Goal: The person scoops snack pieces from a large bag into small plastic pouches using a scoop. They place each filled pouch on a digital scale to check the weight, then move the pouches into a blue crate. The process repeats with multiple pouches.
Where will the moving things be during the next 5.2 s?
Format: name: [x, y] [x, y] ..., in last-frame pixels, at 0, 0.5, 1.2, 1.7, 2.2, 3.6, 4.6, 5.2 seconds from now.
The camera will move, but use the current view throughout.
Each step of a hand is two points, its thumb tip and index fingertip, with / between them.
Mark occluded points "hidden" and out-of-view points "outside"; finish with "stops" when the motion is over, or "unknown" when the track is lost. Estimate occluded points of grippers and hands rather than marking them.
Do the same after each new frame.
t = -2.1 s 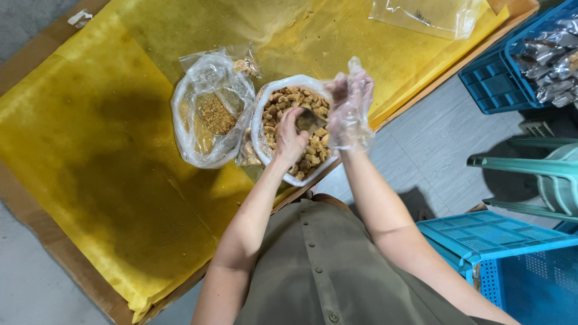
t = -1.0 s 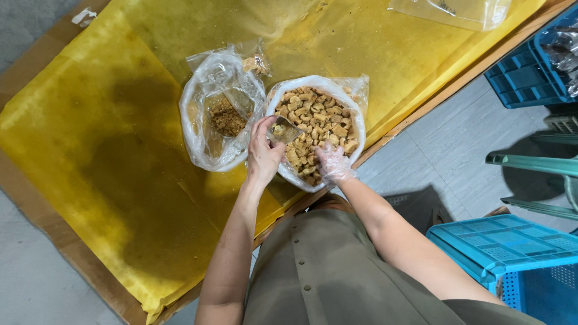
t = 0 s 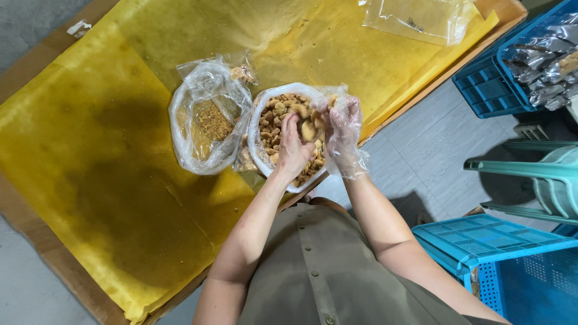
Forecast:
clear zip pouch of snacks: [307, 131] [308, 127] [267, 122] [267, 122] [286, 118] [310, 130] [304, 127] [298, 130]
left hand: [309, 146]/[297, 115] [299, 139]/[300, 118] [254, 136]/[257, 111] [253, 131]/[256, 108] [271, 126]/[275, 102] [307, 140]/[304, 109] [300, 136]/[301, 115] [289, 135]/[297, 123]
right hand: [333, 112]/[338, 103] [330, 105]/[319, 101] [287, 140]/[291, 132] [286, 140]/[290, 116] [292, 147]/[293, 129] [329, 103]/[330, 100] [331, 102]/[332, 98] [314, 123]/[311, 122]

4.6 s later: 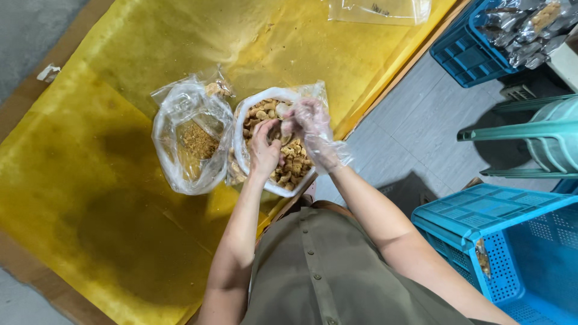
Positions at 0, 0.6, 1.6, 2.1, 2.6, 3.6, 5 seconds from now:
clear zip pouch of snacks: [281, 135] [276, 138] [255, 134] [268, 144] [290, 130] [280, 139] [275, 143]
left hand: [278, 144]/[276, 123] [268, 145]/[273, 131] [243, 141]/[243, 120] [259, 147]/[259, 121] [291, 146]/[285, 119] [270, 148]/[272, 124] [264, 155]/[272, 131]
right hand: [299, 107]/[301, 102] [287, 131]/[284, 130] [280, 165]/[270, 149] [292, 159]/[289, 149] [304, 144]/[290, 132] [302, 108]/[294, 97] [322, 133]/[318, 128]

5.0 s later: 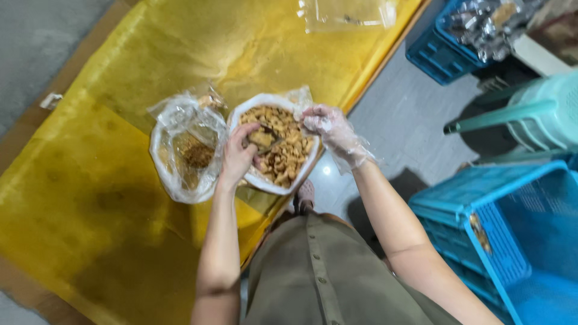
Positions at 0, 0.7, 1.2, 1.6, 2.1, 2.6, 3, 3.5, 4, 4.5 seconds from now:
clear zip pouch of snacks: [263, 141] [432, 231] [544, 324] outside outside outside outside outside outside outside
left hand: [253, 152]/[259, 129] [422, 227]/[448, 220] [553, 319]/[573, 320] outside/[555, 300] outside outside outside outside outside outside
right hand: [304, 124]/[301, 121] [467, 240]/[468, 235] outside outside outside outside outside outside outside outside

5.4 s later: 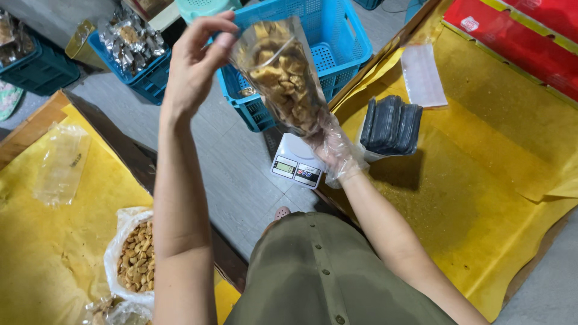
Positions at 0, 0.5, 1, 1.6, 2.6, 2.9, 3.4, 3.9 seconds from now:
clear zip pouch of snacks: [282, 77] [259, 111] [190, 192] [97, 260] [68, 308] [60, 309] [42, 301] [31, 311]
golden snack pieces: hidden hidden hidden hidden hidden [140, 266] outside outside
left hand: [231, 46]/[230, 26] [242, 110]/[229, 95] [155, 194]/[149, 190] [67, 284]/[62, 289] [69, 320]/[67, 323] [57, 324]/outside [45, 314]/[39, 316] [28, 321]/[22, 321]
right hand: [323, 114]/[309, 97] [300, 132]/[287, 123] [236, 187]/[219, 186] [149, 243]/[144, 247] [161, 274]/[154, 273] [142, 270]/[136, 270] [3, 306]/outside outside

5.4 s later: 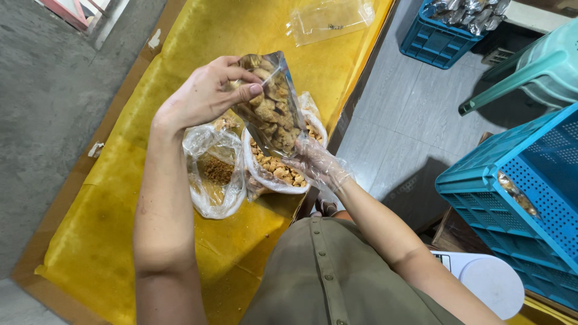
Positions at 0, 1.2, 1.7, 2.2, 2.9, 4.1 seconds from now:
clear zip pouch of snacks: [270, 106] [314, 188] [316, 193] [318, 196] [313, 216] [550, 205]
left hand: [262, 90]/[259, 80] [302, 155]/[299, 145] [301, 175]/[312, 166] [309, 156]/[312, 144] [305, 167]/[299, 170] outside
right hand: [298, 140]/[289, 132] [313, 149]/[302, 136] [318, 154]/[328, 146] [322, 158]/[314, 154] [334, 169]/[325, 165] outside

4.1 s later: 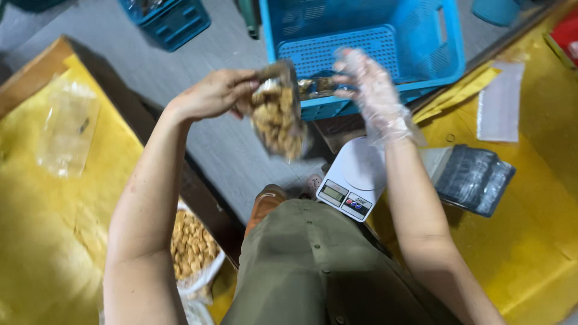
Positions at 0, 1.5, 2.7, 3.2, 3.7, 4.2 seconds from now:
clear zip pouch of snacks: [276, 112] [353, 69] [353, 69] [353, 69] hidden hidden
empty silver-backed zip pouch: hidden hidden [345, 115] [222, 228] [188, 262] [176, 272]
left hand: [255, 87]/[267, 79] [404, 117]/[393, 129] [327, 123]/[326, 119] [241, 233]/[238, 241] [206, 270]/[201, 260] [196, 302]/[162, 295]
right hand: [358, 60]/[343, 55] [495, 124]/[486, 117] [355, 106]/[347, 98] [233, 230]/[239, 238] [203, 270]/[209, 270] [193, 301]/[177, 293]

